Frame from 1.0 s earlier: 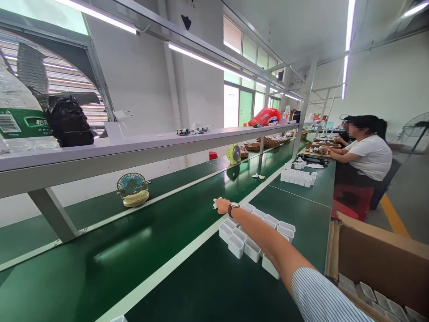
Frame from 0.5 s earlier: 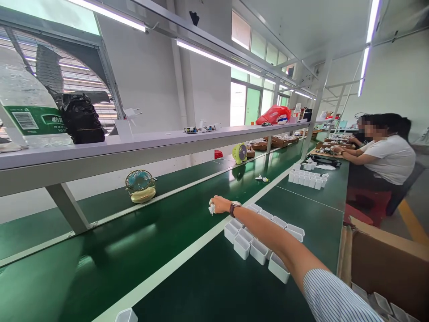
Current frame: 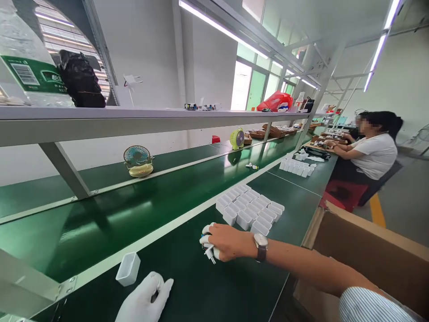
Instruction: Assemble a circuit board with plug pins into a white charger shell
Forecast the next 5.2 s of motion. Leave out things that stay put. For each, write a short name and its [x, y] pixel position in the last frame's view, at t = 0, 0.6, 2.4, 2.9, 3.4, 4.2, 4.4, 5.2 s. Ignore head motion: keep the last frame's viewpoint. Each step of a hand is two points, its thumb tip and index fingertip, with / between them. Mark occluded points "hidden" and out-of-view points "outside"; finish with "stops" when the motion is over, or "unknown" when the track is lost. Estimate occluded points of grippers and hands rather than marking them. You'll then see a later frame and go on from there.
circuit board with white plug: [208, 248] [227, 245] [229, 239] stops
circuit board with white plug: [252, 165] [252, 165] [252, 165] [220, 175] [199, 183] [175, 287] [182, 283] [168, 269]
white charger shell: [128, 268] [128, 268] [128, 268] [128, 268] [128, 268] [128, 268] [130, 264] [134, 289]
right hand: [213, 250]/[208, 245] [239, 257]/[237, 253] [244, 181]/[245, 177] [224, 180]/[225, 177] [209, 191]/[207, 185] [204, 271]/[185, 258] [201, 272]/[180, 259] [178, 268]/[167, 244]

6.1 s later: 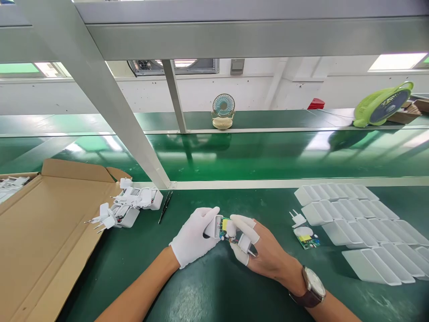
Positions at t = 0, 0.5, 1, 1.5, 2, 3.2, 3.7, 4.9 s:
circuit board with white plug: [229, 230] [229, 231] [227, 232] [227, 232] [228, 238] [214, 227] [213, 240] [220, 214]
white charger shell: [214, 227] [214, 229] [215, 231] [216, 231] [220, 235] [216, 235] [220, 235] [224, 218]
left hand: [215, 234]/[219, 209] [216, 236]/[221, 211] [217, 236]/[222, 212] [218, 237]/[223, 213] [219, 247]/[230, 230] [218, 233]/[221, 223] [218, 243]/[216, 231] [202, 220]/[206, 206]
right hand: [239, 241]/[230, 221] [238, 242]/[229, 218] [236, 244]/[228, 219] [237, 244]/[229, 221] [229, 251]/[231, 219] [230, 247]/[217, 242] [228, 249]/[219, 227] [230, 233]/[218, 223]

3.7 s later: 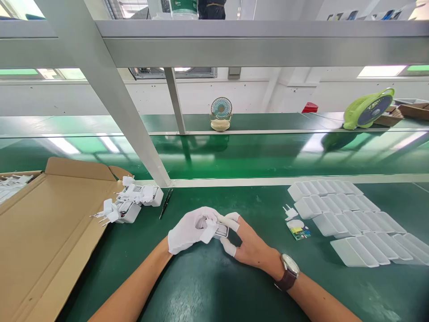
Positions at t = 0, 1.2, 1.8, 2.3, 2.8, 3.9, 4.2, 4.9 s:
circuit board with white plug: [212, 230] [220, 205] [216, 218] [216, 217] [213, 217] [218, 217] [219, 216] [211, 214]
white charger shell: [219, 230] [217, 216] [218, 224] [217, 223] [216, 224] [221, 220] [221, 220] [214, 219]
left hand: [216, 233]/[215, 223] [201, 213]/[205, 201] [214, 220]/[218, 212] [212, 218]/[215, 212] [213, 217]/[215, 211] [222, 228]/[218, 205] [221, 225]/[219, 206] [214, 225]/[212, 218]
right hand: [226, 239]/[217, 219] [227, 224]/[217, 214] [224, 231]/[217, 219] [225, 230]/[220, 217] [222, 233]/[213, 220] [228, 215]/[218, 212] [228, 216]/[219, 212] [233, 216]/[226, 205]

